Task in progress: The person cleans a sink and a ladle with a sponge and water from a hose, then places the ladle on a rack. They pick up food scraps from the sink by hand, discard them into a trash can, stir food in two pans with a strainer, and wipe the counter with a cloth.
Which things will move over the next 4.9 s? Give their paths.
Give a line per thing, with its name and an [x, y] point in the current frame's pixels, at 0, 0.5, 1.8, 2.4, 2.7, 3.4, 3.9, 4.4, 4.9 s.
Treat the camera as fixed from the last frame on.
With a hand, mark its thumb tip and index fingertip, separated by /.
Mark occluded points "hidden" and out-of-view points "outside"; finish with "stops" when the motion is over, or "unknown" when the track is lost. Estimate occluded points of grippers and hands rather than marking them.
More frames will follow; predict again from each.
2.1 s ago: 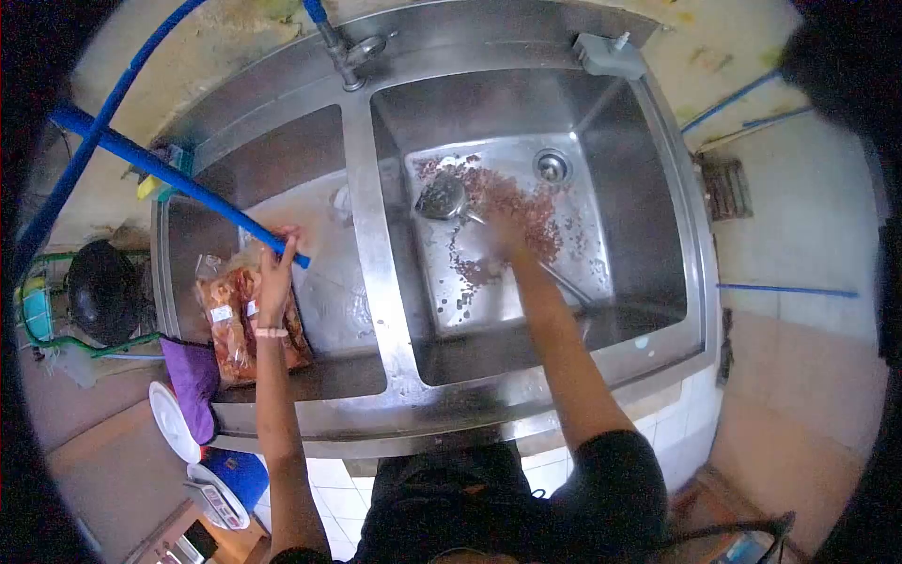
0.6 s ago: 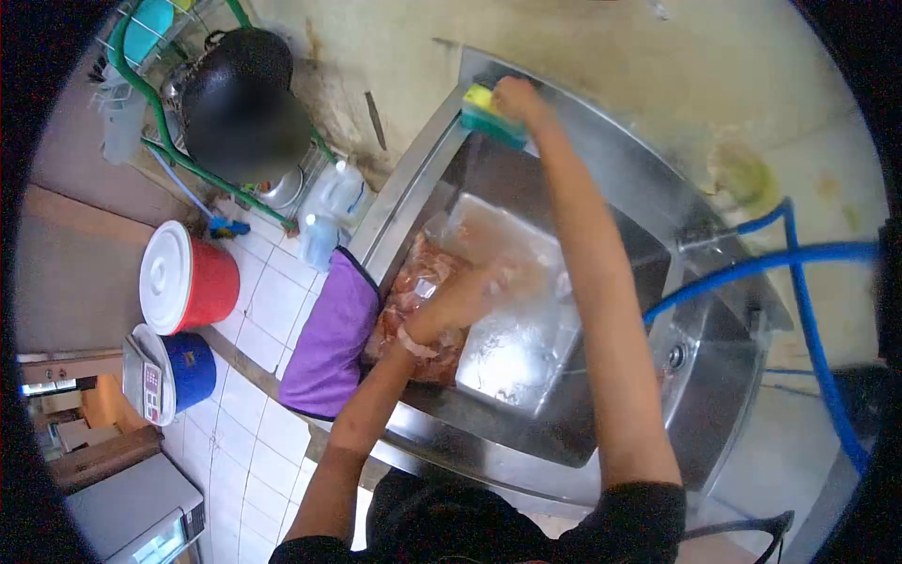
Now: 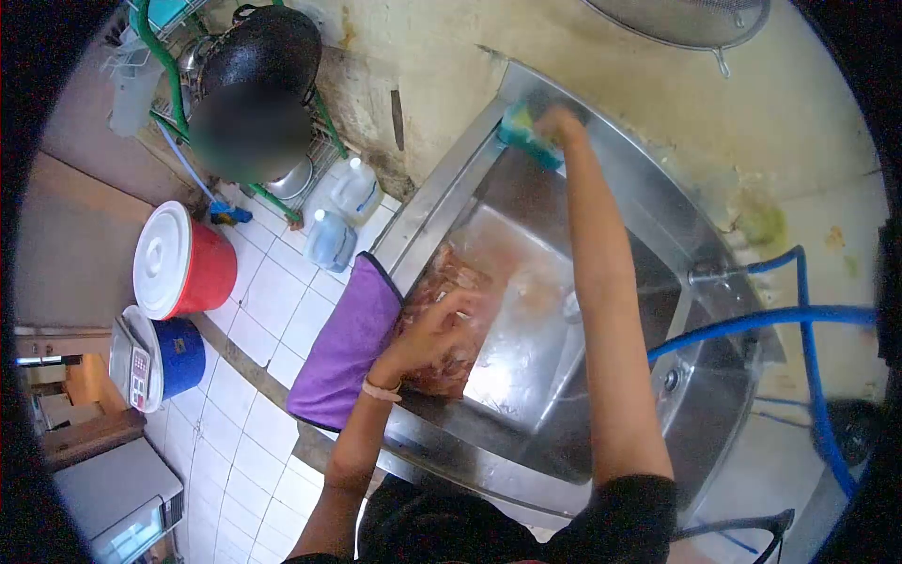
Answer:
long-handled metal ladle: [703, 436] [703, 436] [703, 436] [705, 449] [710, 453] [740, 468] [726, 456] [718, 459] [708, 463]
yellow-green sponge: [527, 124] [550, 118] [666, 410] [673, 427] [678, 393] [703, 408] [716, 406] [723, 375] [699, 417]
left hand: [478, 328]/[487, 303] [498, 229]/[493, 208] [615, 442]/[613, 438] [668, 447]/[664, 440] [658, 459]/[660, 445] [691, 466]/[685, 471] [664, 479]/[658, 471] [652, 497]/[646, 489] [642, 500]/[635, 497]
right hand: [527, 128]/[543, 123] [577, 102]/[583, 101] [684, 406]/[668, 407] [675, 432]/[676, 420] [670, 408]/[673, 398] [716, 416]/[707, 408] [720, 415]/[719, 410] [726, 390]/[728, 380] [707, 422]/[713, 415]

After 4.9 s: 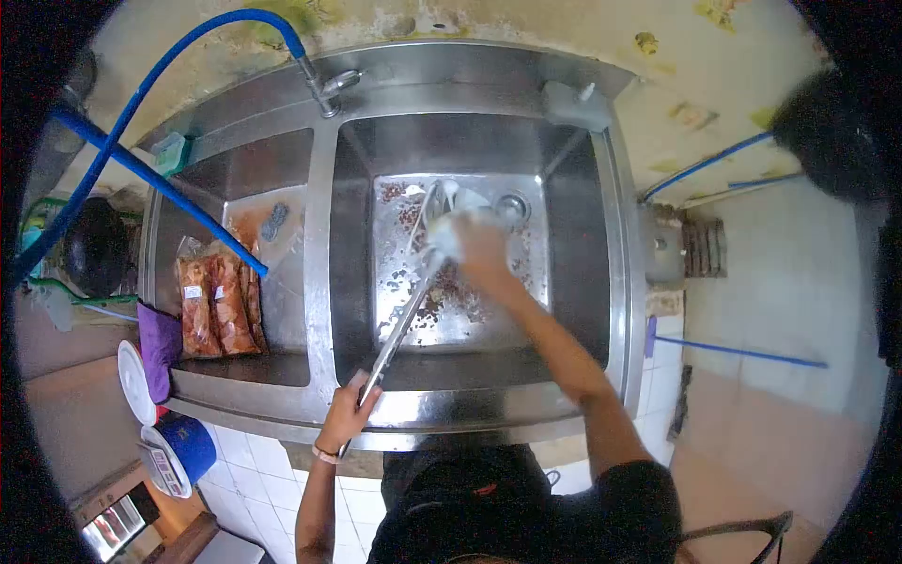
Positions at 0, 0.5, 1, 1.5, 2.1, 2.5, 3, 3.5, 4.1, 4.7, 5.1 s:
long-handled metal ladle: [416, 299] [409, 281] [405, 294] [402, 312] [382, 304] [405, 324] [413, 323] [414, 320] stops
yellow-green sponge: [448, 233] [453, 215] [543, 164] [437, 219] [423, 204] [427, 237] [456, 189] [476, 244] [487, 225] [497, 226] [473, 235]
left hand: [380, 390]/[372, 388] [366, 382]/[358, 367] [372, 396]/[360, 390] [391, 403]/[381, 392] [369, 410]/[360, 397] [382, 420]/[375, 408] [379, 419]/[373, 405] [385, 416]/[378, 402] [391, 411]/[383, 399] [390, 413]/[385, 401] [396, 369]/[395, 341]
right hand: [454, 232]/[458, 216] [481, 189]/[458, 188] [531, 152]/[514, 146] [432, 218]/[423, 204] [415, 222]/[418, 197] [416, 241]/[410, 223] [443, 224]/[435, 203] [462, 248]/[452, 229] [479, 241]/[481, 222] [468, 258]/[474, 232] [437, 259]/[442, 238]

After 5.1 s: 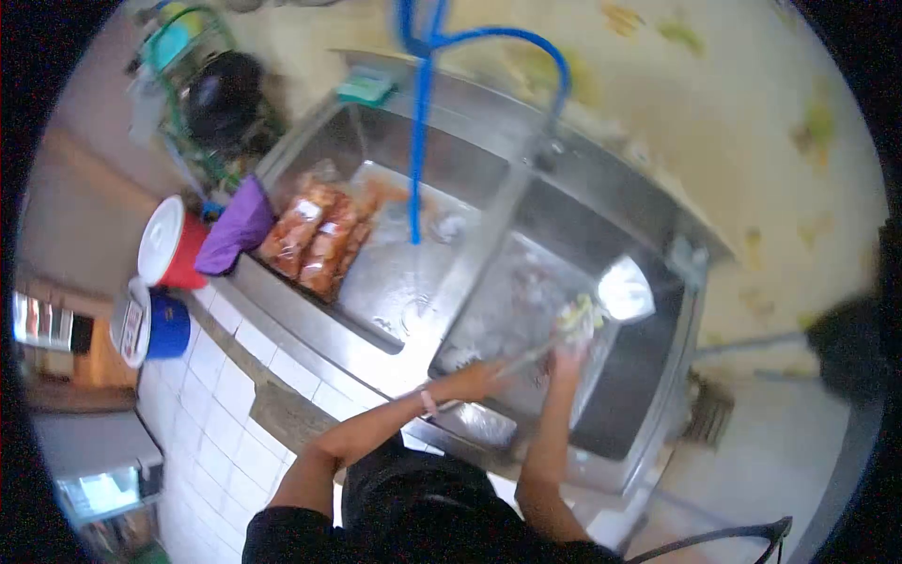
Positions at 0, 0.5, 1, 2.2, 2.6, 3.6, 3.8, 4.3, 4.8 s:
long-handled metal ladle: [543, 348] [504, 320] [417, 323] [375, 254] [382, 260] [370, 249] [360, 253] [365, 258] [341, 251]
yellow-green sponge: [578, 317] [458, 195] [363, 83] stops
blue water hose: [421, 113] [421, 113] [421, 113] [432, 75] [429, 90] [468, 62] [466, 59] [460, 70] [451, 81]
left hand: [511, 379]/[514, 360] [482, 355]/[480, 350] [386, 352]/[402, 347] [371, 272]/[371, 282] [385, 281]/[383, 289] [346, 291]/[346, 276] [325, 294]/[337, 271] [328, 297]/[338, 277] [324, 253]/[335, 267]
right hand: [564, 319]/[573, 306] [396, 179]/[414, 161] [334, 104]/[345, 81] [373, 179]/[382, 186] [371, 195]/[379, 199] [422, 141]/[431, 143] stops

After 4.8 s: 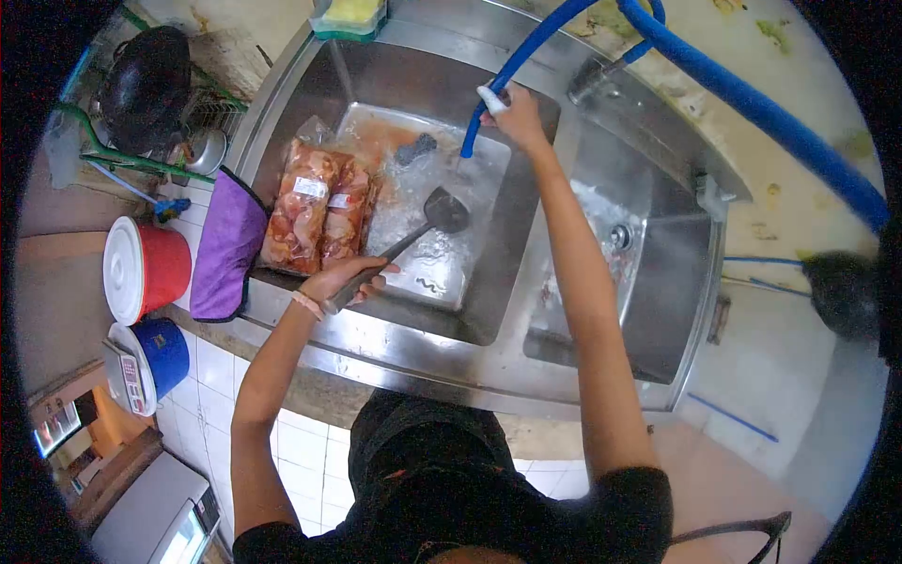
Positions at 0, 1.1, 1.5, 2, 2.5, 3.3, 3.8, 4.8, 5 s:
long-handled metal ladle: [400, 248] [411, 230] [432, 226] [455, 207] [441, 201] [316, 281] [195, 274] [173, 185] [159, 177]
blue water hose: [550, 25] [506, 50] [500, 55] [534, 42] [554, 15] [559, 30] stops
left hand: [380, 258]/[397, 268] [389, 265]/[383, 258] [424, 251]/[423, 250] [459, 231]/[468, 211] [464, 205]/[466, 199] [288, 244]/[304, 247] [122, 296]/[149, 301] [130, 188]/[146, 189] [129, 169]/[153, 153]
right hand: [478, 95]/[489, 93] [436, 137]/[444, 139] [425, 164]/[432, 159] [486, 97]/[496, 93] [492, 61]/[498, 67] [453, 201]/[452, 209] [466, 189]/[465, 193] [454, 188]/[458, 183] [402, 205]/[407, 205]

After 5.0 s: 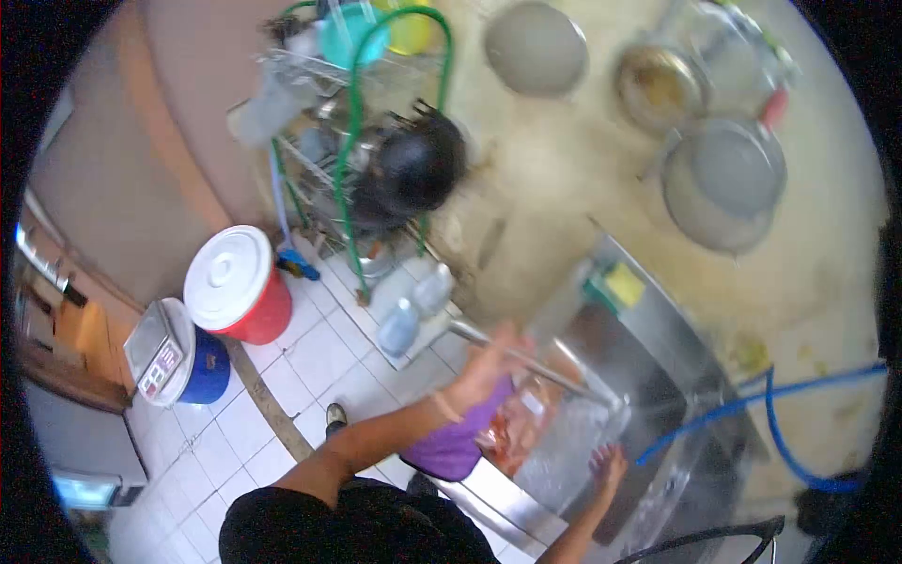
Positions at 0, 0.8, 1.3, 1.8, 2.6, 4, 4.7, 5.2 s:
long-handled metal ladle: [543, 371] [279, 13] outside outside outside hidden hidden hidden
left hand: [507, 327]/[522, 330] [217, 123]/[239, 119] [157, 280]/[167, 277] [160, 281]/[168, 283] [152, 261]/[159, 264] [481, 460]/[491, 450] [463, 368]/[452, 347] [422, 401]/[408, 382]
right hand: [616, 455]/[607, 452] outside outside outside outside [594, 533]/[601, 527] [593, 417]/[599, 413] [592, 416]/[594, 413]

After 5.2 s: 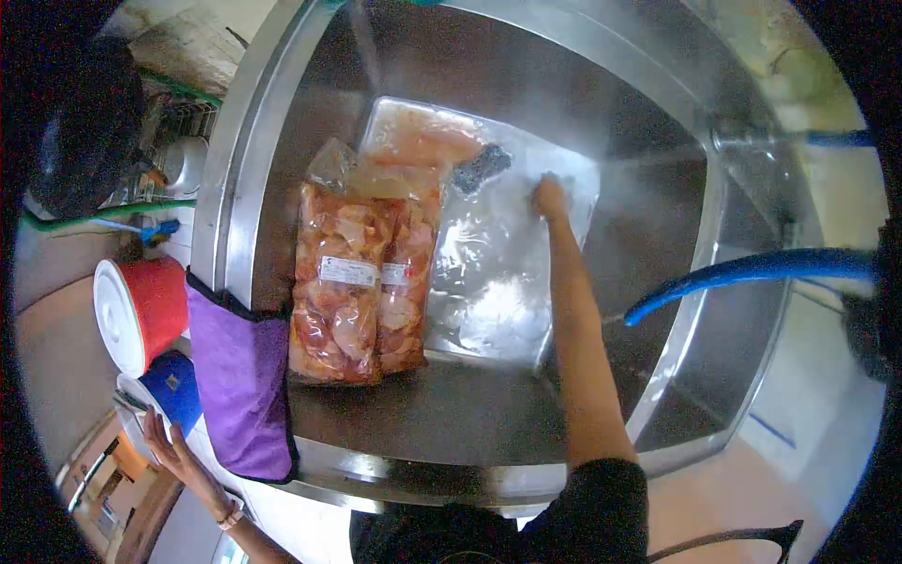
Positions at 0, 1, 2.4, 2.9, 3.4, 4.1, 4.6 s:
crumpled clear plastic wad: [547, 185] [553, 180] [504, 254] [499, 321] [493, 322] hidden hidden
left hand: [169, 430]/[149, 413] [242, 429]/[215, 401] [176, 424]/[164, 382] [206, 488]/[182, 426] outside/[346, 540] [618, 528]/[628, 508] [637, 472]/[650, 457]
right hand: [538, 193]/[541, 185] [534, 209]/[536, 203] [499, 261]/[504, 256] [490, 341]/[491, 326] [480, 350]/[482, 344] [660, 481]/[661, 471] [679, 387]/[677, 377]

